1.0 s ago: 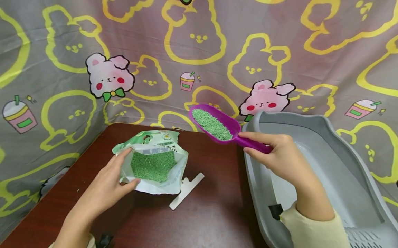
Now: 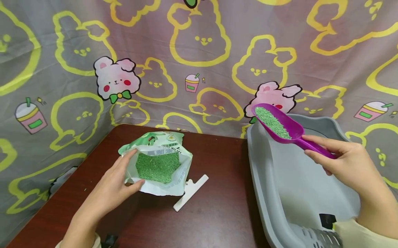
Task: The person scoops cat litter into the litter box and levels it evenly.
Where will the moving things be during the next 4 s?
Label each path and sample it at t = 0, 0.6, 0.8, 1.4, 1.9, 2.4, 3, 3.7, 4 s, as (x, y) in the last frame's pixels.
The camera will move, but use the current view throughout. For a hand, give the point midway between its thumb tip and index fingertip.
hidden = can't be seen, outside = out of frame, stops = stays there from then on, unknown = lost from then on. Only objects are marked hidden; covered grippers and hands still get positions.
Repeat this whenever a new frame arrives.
purple plastic scoop: (286, 128) (299, 133) (301, 133) (302, 143) (303, 152) (303, 160) (308, 166) (313, 166) (317, 168)
right hand: (304, 146) (318, 147) (318, 148) (319, 154) (319, 162) (321, 168) (325, 171) (330, 170) (334, 172)

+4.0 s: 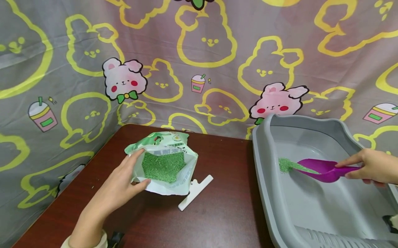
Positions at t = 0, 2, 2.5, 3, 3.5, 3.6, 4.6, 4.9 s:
purple plastic scoop: (325, 170) (330, 165) (306, 163) (276, 156) (242, 154) (238, 154) (196, 170) (188, 174)
right hand: (342, 174) (360, 175) (334, 173) (302, 166) (265, 165) (260, 165) (216, 178) (207, 181)

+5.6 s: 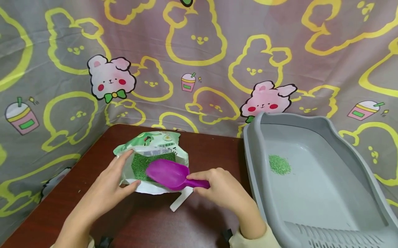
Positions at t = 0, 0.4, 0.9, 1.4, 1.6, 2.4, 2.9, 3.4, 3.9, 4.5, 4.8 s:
purple plastic scoop: (173, 176) (177, 179) (178, 177) (177, 176) (176, 176) (169, 174) (165, 173) (163, 172) (167, 174) stops
right hand: (190, 185) (191, 188) (191, 185) (188, 185) (186, 183) (177, 181) (172, 179) (175, 181) (181, 186) (183, 189) (184, 189)

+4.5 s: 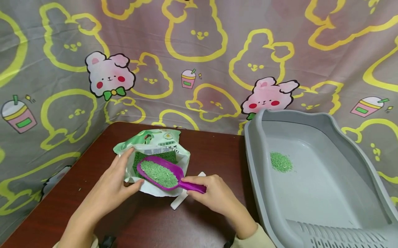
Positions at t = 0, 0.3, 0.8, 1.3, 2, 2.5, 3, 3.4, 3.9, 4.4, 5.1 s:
purple plastic scoop: (167, 176) (166, 175) (167, 174) (166, 172) (178, 152) (190, 144) (208, 137) (236, 134) (264, 136) (289, 135) (300, 136)
right hand: (184, 188) (184, 188) (186, 188) (188, 186) (199, 169) (210, 162) (228, 155) (254, 152) (284, 155) (310, 152) (318, 152)

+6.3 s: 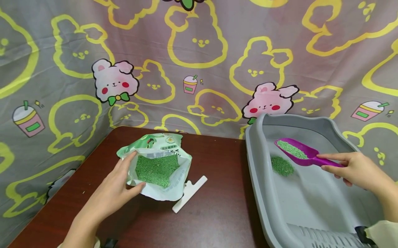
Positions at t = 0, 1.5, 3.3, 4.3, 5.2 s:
purple plastic scoop: (304, 154) (306, 174) (324, 171) (296, 160) (244, 141)
right hand: (319, 162) (323, 178) (352, 179) (321, 173) (267, 154)

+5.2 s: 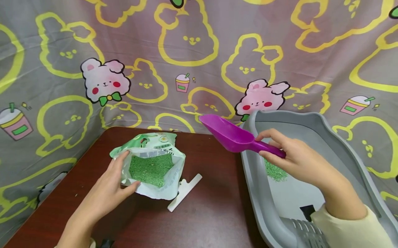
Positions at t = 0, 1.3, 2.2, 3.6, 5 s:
purple plastic scoop: (236, 138) (171, 152) (170, 162) (170, 181) (165, 178)
right hand: (259, 150) (196, 158) (190, 171) (185, 188) (176, 184)

